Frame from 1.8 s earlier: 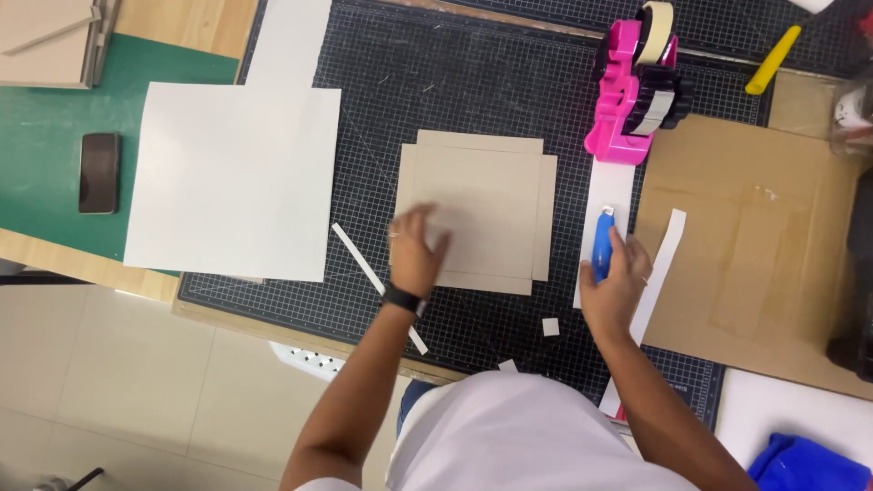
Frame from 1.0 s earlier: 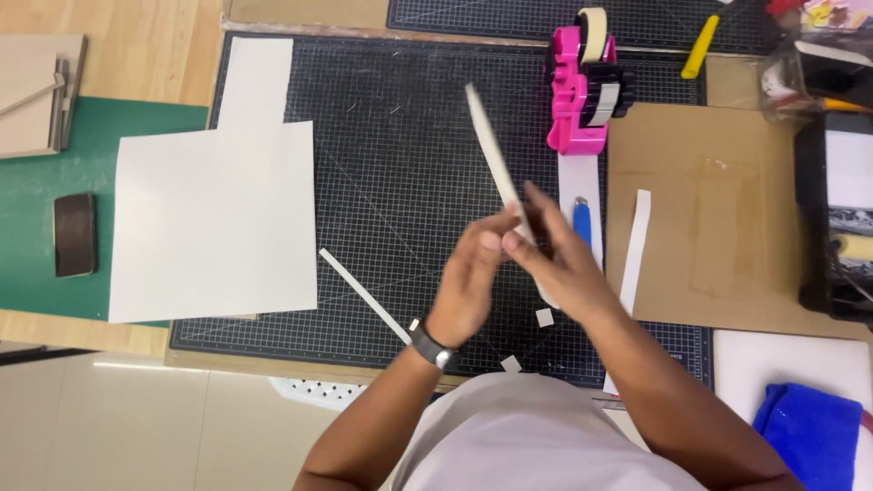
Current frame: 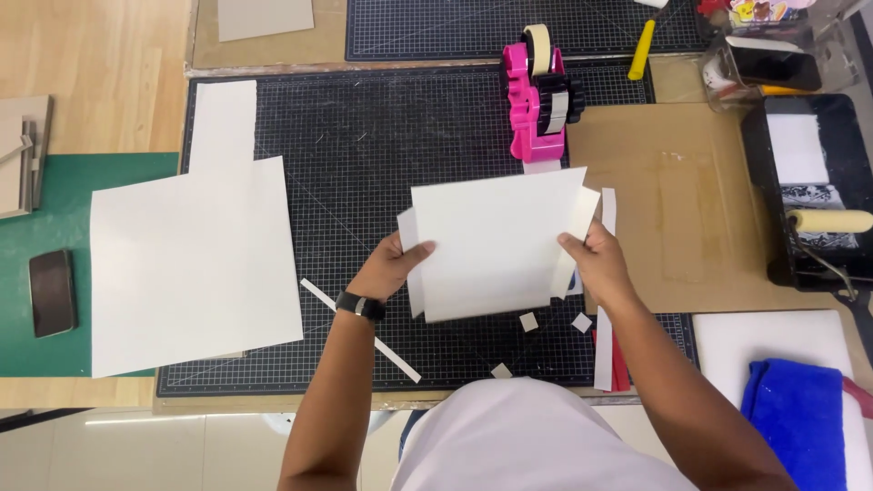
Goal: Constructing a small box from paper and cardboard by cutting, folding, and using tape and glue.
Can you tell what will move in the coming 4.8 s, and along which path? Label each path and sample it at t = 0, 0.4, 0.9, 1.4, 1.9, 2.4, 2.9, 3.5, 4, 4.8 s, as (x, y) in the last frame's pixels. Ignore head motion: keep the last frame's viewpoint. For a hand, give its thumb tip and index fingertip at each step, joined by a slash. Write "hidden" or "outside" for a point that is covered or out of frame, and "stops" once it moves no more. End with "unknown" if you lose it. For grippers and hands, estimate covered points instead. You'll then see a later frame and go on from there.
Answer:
cardboard box blank with flaps: (496, 245) (480, 222) (485, 231) (489, 236) (513, 229) (507, 231) (500, 232) (489, 238) stops
long thin paintbrush: hidden hidden hidden outside outside (867, 179) (871, 195) (851, 190) (851, 169) (859, 184)
left hand: (439, 244)/(446, 234) (410, 222)/(407, 189) (501, 216)/(505, 200) (513, 222)/(506, 207) (523, 225)/(531, 213) (535, 229)/(531, 215) (532, 227)/(526, 214) (534, 223)/(530, 208) (533, 223)/(530, 210) (535, 216)/(535, 200)
right hand: (564, 236)/(565, 220) (541, 213)/(548, 196) (521, 239)/(542, 222) outside outside outside/(856, 182) (872, 175)/(855, 194) (846, 170)/(834, 191) (845, 152)/(830, 169) (857, 164)/(825, 187)

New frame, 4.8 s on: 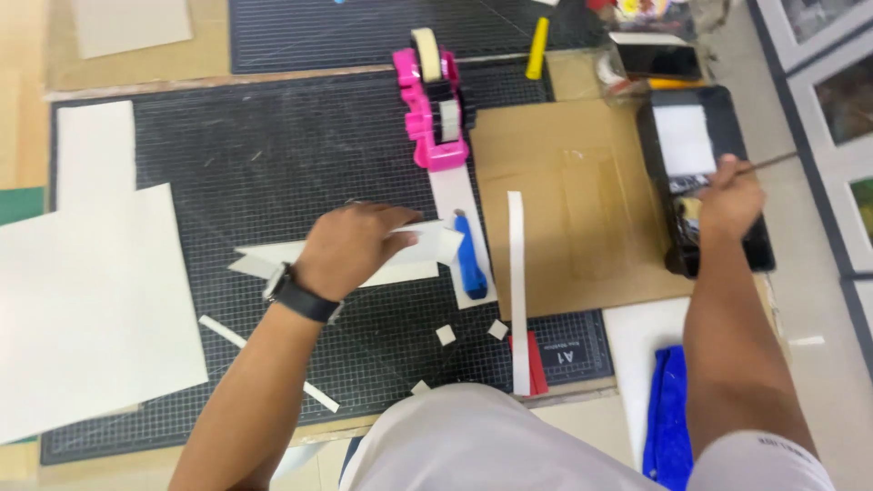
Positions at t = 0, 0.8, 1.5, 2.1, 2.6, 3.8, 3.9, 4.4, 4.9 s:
cardboard box blank with flaps: (375, 256) (351, 259) (350, 260) (352, 261) (350, 262) (329, 275) (328, 274) (350, 268) (341, 274)
long thin paintbrush: (737, 172) (571, 234) (559, 227) (565, 235) (577, 228) (400, 109) (405, 109) (395, 96) (397, 106)
left hand: (415, 237)/(417, 218) (414, 245)/(414, 234) (413, 245)/(416, 235) (416, 246)/(416, 235) (412, 249)/(415, 235) (353, 302)/(350, 318) (345, 301)/(344, 318) (386, 300)/(381, 306) (379, 304)/(379, 314)
right hand: (733, 154)/(711, 175) (529, 212)/(515, 232) (508, 206)/(499, 229) (531, 212)/(516, 235) (540, 205)/(524, 231) (361, 96)/(357, 120) (360, 97)/(357, 122) (352, 91)/(355, 125) (351, 105)/(357, 137)

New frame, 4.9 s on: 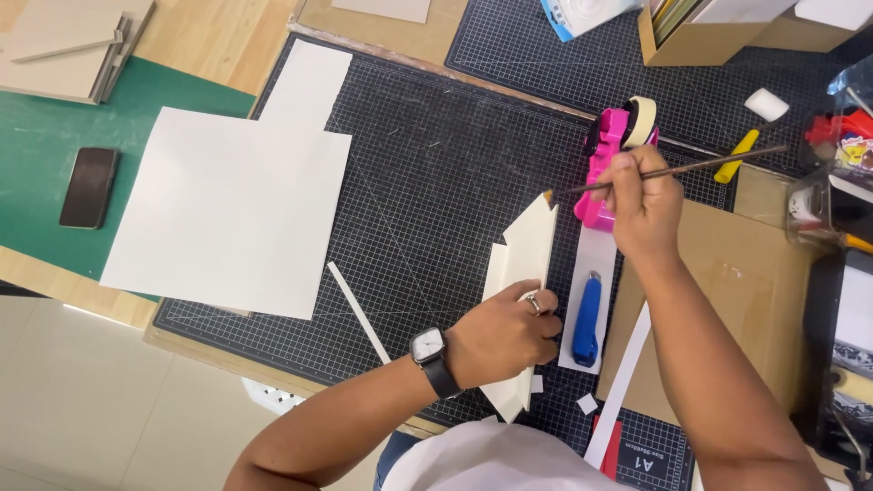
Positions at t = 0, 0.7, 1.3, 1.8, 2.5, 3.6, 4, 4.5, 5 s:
cardboard box blank with flaps: (521, 293) (518, 293) (517, 291) (530, 282) (546, 291) (530, 290) stops
long thin paintbrush: (666, 172) (656, 155) (663, 151) (817, 197) outside (704, 174) (696, 168) (692, 168) (697, 176)
left hand: (548, 338)/(543, 347) (543, 342)/(529, 357) (548, 338)/(529, 355) (564, 350)/(543, 351) (549, 326)/(534, 342) (566, 345)/(558, 353) (561, 333)/(552, 351) (562, 334)/(552, 352) (563, 342)/(562, 350)
right hand: (621, 153)/(601, 180) (630, 142)/(610, 166) (651, 135)/(632, 164) (776, 170)/(754, 181) outside (660, 155)/(637, 188) (663, 153)/(643, 178) (669, 151)/(648, 172) (667, 157)/(650, 176)

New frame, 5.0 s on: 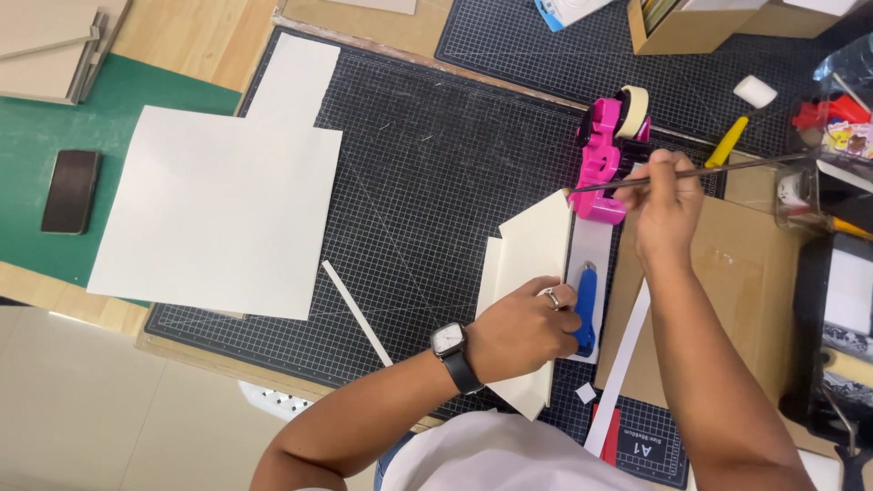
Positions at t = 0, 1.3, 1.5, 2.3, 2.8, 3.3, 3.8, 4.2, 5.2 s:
cardboard box blank with flaps: (525, 289) (527, 295) (498, 280) (473, 257) (455, 237) (458, 227) stops
long thin paintbrush: (693, 173) outside (866, 422) (815, 427) stops
left hand: (561, 341)/(559, 349) (522, 305)/(528, 312) (506, 267)/(503, 284) (520, 239)/(520, 237) (529, 235)/(533, 227) (541, 259)/(549, 225) (541, 250)/(538, 227) (539, 257)/(548, 228) (542, 261)/(552, 232)
right hand: (660, 153)/(643, 173) outside (852, 382)/(849, 382) (561, 276)/(559, 263) (534, 263)/(548, 234) (532, 260)/(547, 231) (533, 260)/(549, 237) stops

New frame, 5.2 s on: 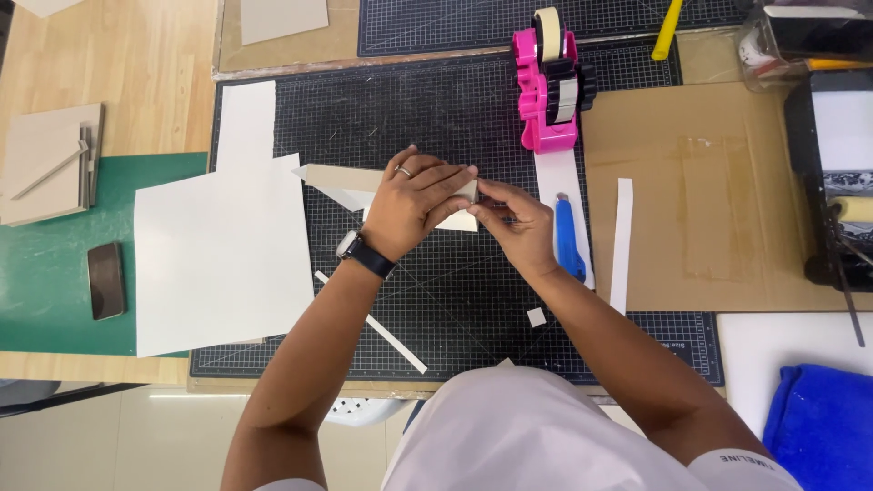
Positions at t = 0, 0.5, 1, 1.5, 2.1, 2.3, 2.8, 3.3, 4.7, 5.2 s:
piece of masking tape: hidden hidden hidden hidden (572, 91) (549, 91) (475, 183) (471, 189) stops
left hand: (475, 202)/(475, 172) (471, 202)/(472, 190) (479, 212)/(470, 192) (476, 201)/(468, 188) (472, 198)/(462, 188) (473, 199)/(464, 190) (473, 201)/(465, 194) (473, 202)/(459, 191) stops
right hand: (471, 207)/(478, 182) (469, 207)/(477, 181) (469, 210)/(479, 179) (546, 132)/(558, 120) (576, 87)/(581, 86) (557, 88)/(555, 90) (482, 178)/(469, 145) (476, 183)/(468, 140) (478, 193)/(480, 168) (487, 190)/(482, 187)

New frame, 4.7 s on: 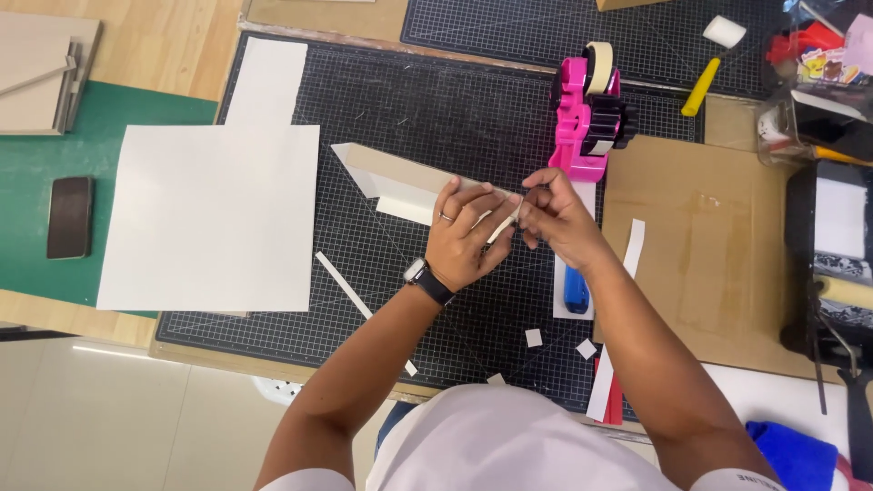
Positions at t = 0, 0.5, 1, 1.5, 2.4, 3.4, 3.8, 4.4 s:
red plastic scraper: (614, 401) (614, 401) (614, 401) (614, 401) (693, 349) (564, 189) (537, 175) (558, 204)
wide white paper strip: (632, 259) (632, 259) (632, 259) (632, 259) (621, 280) (667, 313) stops
left hand: (512, 224)/(518, 198) (504, 223)/(516, 203) (518, 196)/(512, 186) (515, 189)/(521, 187) (501, 216)/(508, 188) (489, 192)/(504, 153) (493, 196)/(483, 121) (491, 199)/(506, 184)
right hand: (519, 210)/(526, 186) (521, 207)/(515, 203) (542, 307)/(546, 296) (617, 413)/(646, 395) (711, 344)/(709, 352) (563, 195)/(567, 175) (544, 184)/(537, 157) (545, 208)/(549, 199)

